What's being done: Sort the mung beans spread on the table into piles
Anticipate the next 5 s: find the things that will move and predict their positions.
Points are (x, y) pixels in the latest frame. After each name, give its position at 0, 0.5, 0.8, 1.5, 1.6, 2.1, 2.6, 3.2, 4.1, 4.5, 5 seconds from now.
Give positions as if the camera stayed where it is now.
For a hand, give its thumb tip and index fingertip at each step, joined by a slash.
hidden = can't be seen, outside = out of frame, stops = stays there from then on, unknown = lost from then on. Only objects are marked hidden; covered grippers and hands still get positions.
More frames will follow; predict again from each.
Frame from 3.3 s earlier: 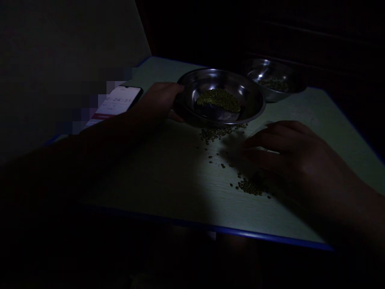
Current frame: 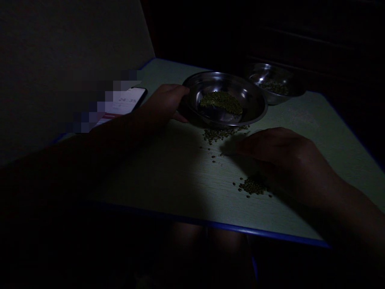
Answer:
clear plastic protractor: (233, 152) (234, 151) (235, 152) (234, 155) (239, 148) (238, 153) (236, 151) (238, 163) (238, 162) (233, 164) (228, 157)
right hand: (248, 155)/(230, 152) (247, 153)/(229, 154) (247, 158)/(229, 158) (251, 159)/(230, 158) (257, 155)/(239, 155) (258, 155)/(235, 154) (257, 153)/(234, 151) (263, 160)/(238, 167) (267, 160)/(249, 173) (264, 162)/(240, 173) (246, 160)/(228, 160)

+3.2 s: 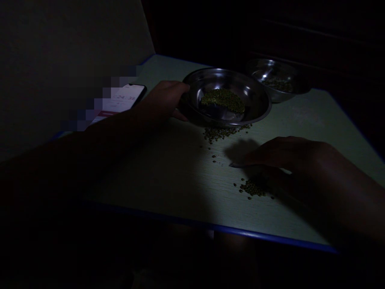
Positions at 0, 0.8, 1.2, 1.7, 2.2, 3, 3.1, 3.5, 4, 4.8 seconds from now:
clear plastic protractor: (239, 163) (239, 162) (234, 164) (229, 157) (226, 158) (229, 148) (228, 148) (223, 158) (218, 165) (231, 174)
right hand: (265, 161)/(239, 168) (270, 161)/(251, 174) (266, 163)/(241, 174) (247, 160)/(228, 160) (242, 165)/(231, 168) (243, 158)/(226, 156) (241, 158)/(225, 157) (239, 162)/(217, 159) (235, 170)/(212, 170) (250, 174)/(230, 186)

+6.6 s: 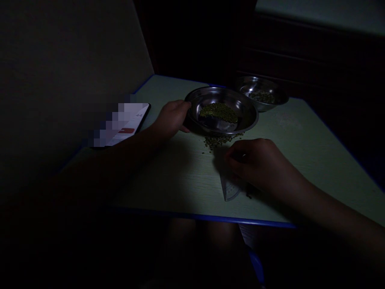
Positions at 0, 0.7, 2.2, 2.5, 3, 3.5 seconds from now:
clear plastic protractor: (230, 184) (236, 143) (247, 140) (241, 143) (266, 130) (259, 133)
right hand: (228, 160)/(224, 167) (244, 144)/(232, 141) (258, 140)/(243, 136) (250, 142)/(237, 138) (280, 131)/(269, 129) (271, 137)/(261, 139)

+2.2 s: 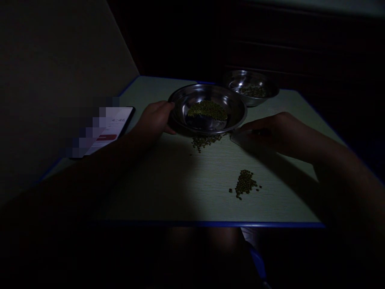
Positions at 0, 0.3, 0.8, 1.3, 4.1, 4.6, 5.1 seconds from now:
shallow steel dish of mung beans: (207, 110) (207, 110) (207, 110) (206, 110) hidden (222, 238) (224, 229)
clear plastic protractor: (238, 137) (231, 141) (257, 126) (251, 129) (242, 159) (237, 159) (230, 164)
right hand: (249, 136)/(233, 133) (240, 139)/(227, 137) (270, 126)/(260, 125) (262, 132)/(253, 135) (251, 162)/(238, 158) (248, 159)/(232, 154) (243, 161)/(228, 158)

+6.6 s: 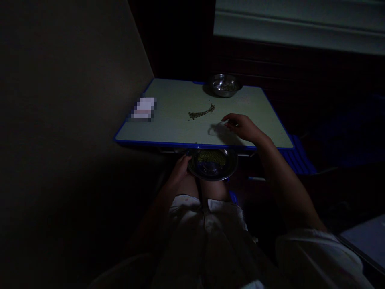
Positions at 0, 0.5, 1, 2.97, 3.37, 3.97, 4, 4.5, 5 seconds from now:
shallow steel dish of mung beans: (213, 163) (213, 163) (213, 164) hidden (178, 109) (185, 99) stops
clear plastic protractor: (223, 124) (216, 135) (209, 133) (208, 113) (218, 107) (214, 109) (214, 109) (213, 111) (212, 112)
right hand: (226, 125)/(218, 123) (222, 133)/(217, 131) (216, 132)/(211, 130) (219, 120)/(213, 108) (225, 114)/(219, 107) (222, 114)/(214, 111) (222, 114)/(213, 111) (221, 117)/(212, 113) (222, 117)/(212, 114)

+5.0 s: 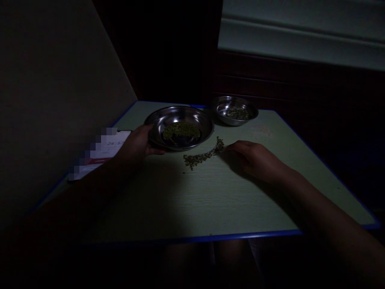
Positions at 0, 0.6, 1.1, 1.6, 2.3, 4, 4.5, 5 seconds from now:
clear plastic protractor: (222, 150) (222, 154) (223, 160) (220, 163) (252, 139) (221, 138) (209, 152) (219, 148)
right hand: (237, 158)/(222, 153) (236, 160)/(220, 156) (239, 166)/(221, 163) (236, 163)/(222, 158) (258, 141)/(252, 135) (231, 142)/(224, 138) (221, 156)/(214, 156) (236, 149)/(223, 142)

